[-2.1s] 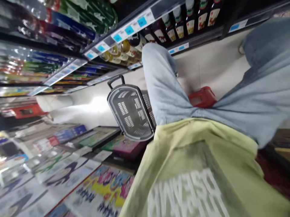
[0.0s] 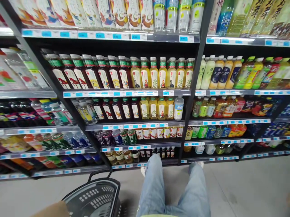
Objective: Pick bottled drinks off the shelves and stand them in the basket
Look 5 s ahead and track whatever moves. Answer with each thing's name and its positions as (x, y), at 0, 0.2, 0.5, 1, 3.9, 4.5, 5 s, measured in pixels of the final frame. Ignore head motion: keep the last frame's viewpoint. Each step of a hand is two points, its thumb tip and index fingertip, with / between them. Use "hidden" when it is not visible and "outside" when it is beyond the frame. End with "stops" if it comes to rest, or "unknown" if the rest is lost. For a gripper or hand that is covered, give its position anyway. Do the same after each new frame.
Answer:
dark plastic shopping basket: (94, 200) (94, 200) (90, 205) outside outside stops

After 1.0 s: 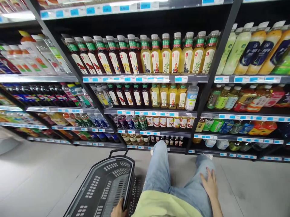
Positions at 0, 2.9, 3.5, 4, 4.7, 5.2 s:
dark plastic shopping basket: (106, 188) (120, 185) stops
green drink bottle with white cap: hidden hidden (148, 123) (145, 123) (173, 158) (169, 170)
right hand: (201, 173)/(205, 167) (202, 168)/(211, 163) (202, 164)/(212, 162) (202, 165)/(211, 163) (173, 174)/(182, 160) (170, 191)/(173, 172)

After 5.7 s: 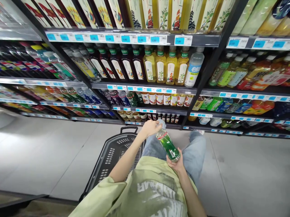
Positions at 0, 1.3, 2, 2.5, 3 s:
green drink bottle with white cap: (168, 143) (166, 141) (167, 138) (168, 138) (154, 143)
left hand: (161, 124)/(157, 128) (167, 123)/(165, 126) (167, 123)/(167, 125) (167, 124)/(167, 126) (149, 132)/(147, 133)

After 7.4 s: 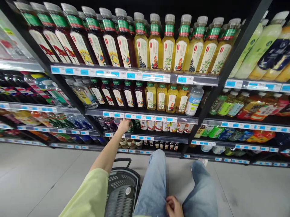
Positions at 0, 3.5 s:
green drink bottle with white cap: (130, 125) (173, 207)
left hand: (129, 126)/(130, 122) (173, 174)/(167, 176)

